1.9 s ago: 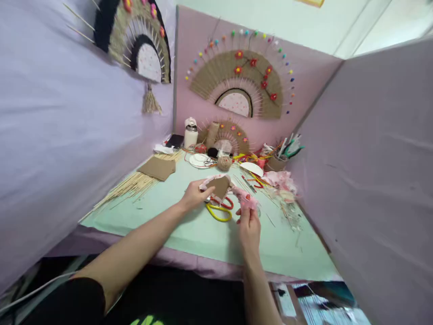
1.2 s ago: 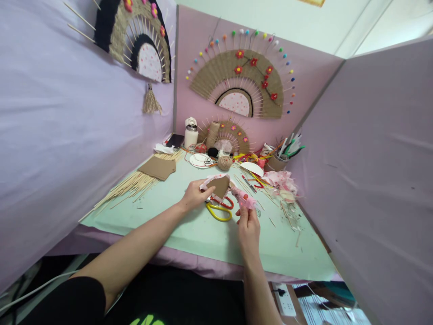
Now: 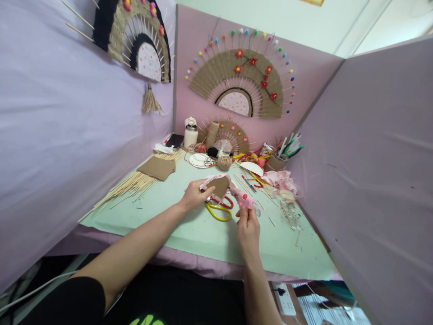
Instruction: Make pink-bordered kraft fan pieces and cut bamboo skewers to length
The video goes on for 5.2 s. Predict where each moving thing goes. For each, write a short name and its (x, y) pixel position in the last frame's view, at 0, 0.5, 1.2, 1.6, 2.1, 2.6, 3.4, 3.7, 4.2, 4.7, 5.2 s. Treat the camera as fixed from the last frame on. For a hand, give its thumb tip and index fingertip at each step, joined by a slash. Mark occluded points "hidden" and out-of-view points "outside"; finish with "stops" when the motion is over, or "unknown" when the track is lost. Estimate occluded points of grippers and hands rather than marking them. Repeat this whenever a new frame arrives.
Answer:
kraft semicircle covered in pink dotted fabric: (219, 187) (215, 184) (217, 182) (224, 195) (222, 195) (220, 190) (222, 204) (219, 203) (221, 211) stops
pink hot glue gun: (245, 200) (261, 198) (275, 214) (283, 226) stops
left hand: (213, 187)/(208, 193) (212, 182)/(211, 180) (211, 181)/(213, 177) (216, 190)/(221, 185) (216, 188)/(219, 186) (214, 184)/(216, 182) (218, 196)/(221, 191) (218, 194)/(219, 190) (218, 201)/(221, 196) stops
right hand: (244, 205)/(240, 214) (260, 207)/(252, 210) (269, 203)/(273, 200) (231, 177)/(221, 184) (234, 181)/(233, 195) (236, 180)/(233, 193) (230, 185)/(223, 192) (226, 187)/(226, 195) (224, 190)/(228, 202) (224, 189)/(228, 201) (219, 191)/(222, 200)

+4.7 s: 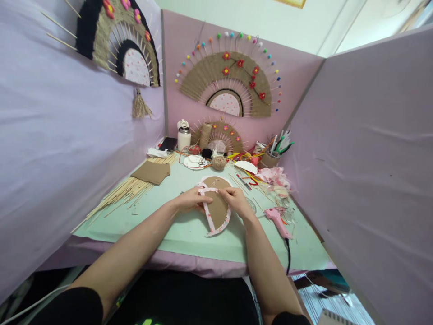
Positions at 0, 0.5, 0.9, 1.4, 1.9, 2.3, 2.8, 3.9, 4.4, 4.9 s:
kraft semicircle covered in pink dotted fabric: (216, 210) (216, 213) (216, 200) (214, 195) (212, 189) (211, 185) (208, 183) (207, 178) (211, 179) (208, 185)
left hand: (214, 201)/(215, 197) (215, 204)/(215, 199) (213, 192)/(214, 189) (211, 188)/(211, 186) (207, 183)/(208, 180) (205, 181)/(207, 178) (203, 179)/(205, 175) (202, 176)/(203, 173) (199, 174)/(206, 176) (201, 175)/(205, 179)
right hand: (218, 189)/(223, 201) (214, 191)/(217, 200) (227, 182)/(223, 196) (227, 181)/(226, 195) (224, 183)/(226, 195) (226, 181)/(224, 193) (222, 184)/(222, 195) (223, 181)/(222, 195) (225, 183)/(224, 192) (221, 186)/(223, 196)

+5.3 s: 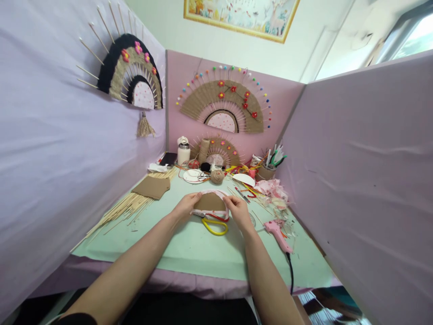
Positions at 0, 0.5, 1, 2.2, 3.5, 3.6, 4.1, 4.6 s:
kraft semicircle covered in pink dotted fabric: (210, 203) (217, 197) (208, 212) (208, 205) (209, 201) (210, 200) (216, 199) (214, 208)
left hand: (205, 192)/(209, 196) (199, 186)/(208, 185) (207, 197)/(213, 203) (205, 193)/(213, 196) (207, 204)/(210, 200) (208, 203)/(210, 200) (210, 213)/(215, 204) (208, 217)/(214, 207)
right hand: (224, 197)/(223, 203) (228, 194)/(226, 199) (220, 200)/(220, 206) (226, 196)/(224, 202) (228, 199)/(225, 186) (230, 199)/(231, 184) (199, 213)/(201, 193) (239, 191)/(234, 188)

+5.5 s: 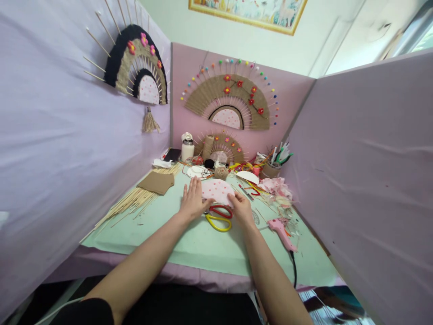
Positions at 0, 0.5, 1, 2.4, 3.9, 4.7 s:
kraft semicircle covered in pink dotted fabric: (216, 191) (209, 190) (202, 184) (187, 167) (186, 168) (191, 170)
scissors with red and yellow handles: (218, 218) (218, 218) (218, 218) hidden (220, 204) (222, 204)
left hand: (212, 197)/(200, 177) (206, 186)/(212, 186) (199, 185)/(202, 179) (185, 180)/(197, 171) (194, 179)/(190, 176) (198, 180)/(195, 177)
right hand: (228, 194)/(226, 192) (217, 202)/(212, 196) (230, 192)/(228, 191) unknown

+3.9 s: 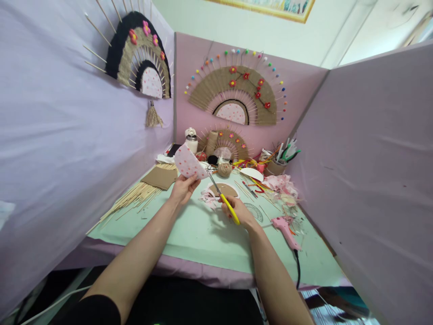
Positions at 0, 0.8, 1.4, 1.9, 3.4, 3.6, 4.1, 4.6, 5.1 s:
kraft semicircle covered in pink dotted fabric: (189, 163) (194, 165) (195, 166) (194, 166) (215, 181) (201, 167) (194, 167) (195, 169) (196, 171)
scissors with red and yellow handles: (224, 200) (224, 200) (225, 201) (225, 201) (242, 193) (240, 193) (223, 197) stops
left hand: (198, 174)/(193, 171) (201, 175)/(199, 173) (201, 175)/(199, 173) (201, 176)/(198, 172) (219, 192)/(221, 190) (205, 178)/(208, 179) (195, 175)/(198, 169) (196, 176)/(199, 170) (197, 176)/(200, 173)
right hand: (219, 205)/(218, 201) (219, 203)/(220, 205) (218, 203)/(221, 205) (219, 202)/(223, 208) (230, 190)/(233, 189) (228, 190)/(231, 189) (219, 200)/(224, 192) stops

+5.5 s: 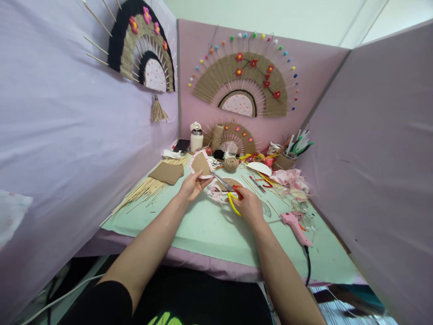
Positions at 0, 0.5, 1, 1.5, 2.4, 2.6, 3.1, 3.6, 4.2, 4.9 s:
kraft semicircle covered in pink dotted fabric: (201, 164) (202, 159) (221, 174) (228, 189) (228, 190) (228, 190) (211, 182) (204, 179) (268, 163) (264, 163)
scissors with red and yellow handles: (230, 192) (227, 195) (227, 209) stops
kraft semicircle with pale border: (231, 184) (231, 184) (231, 184) (231, 184) (231, 184) (231, 184) (231, 184) (231, 184) (231, 184) (241, 181)
left hand: (202, 171)/(205, 167) (201, 168)/(206, 163) (219, 183)/(222, 182) (224, 194)/(229, 192) (223, 188)/(222, 188) (221, 182)/(221, 185) (216, 181)/(219, 181) unknown
right hand: (228, 196)/(231, 190) (227, 199)/(230, 194) (227, 191)/(227, 199) (248, 181)/(236, 185) (242, 183)/(238, 186) (243, 183)/(239, 188) (243, 184)/(232, 178) (199, 199)/(215, 168) (260, 167)/(261, 166) (256, 170)/(260, 164)

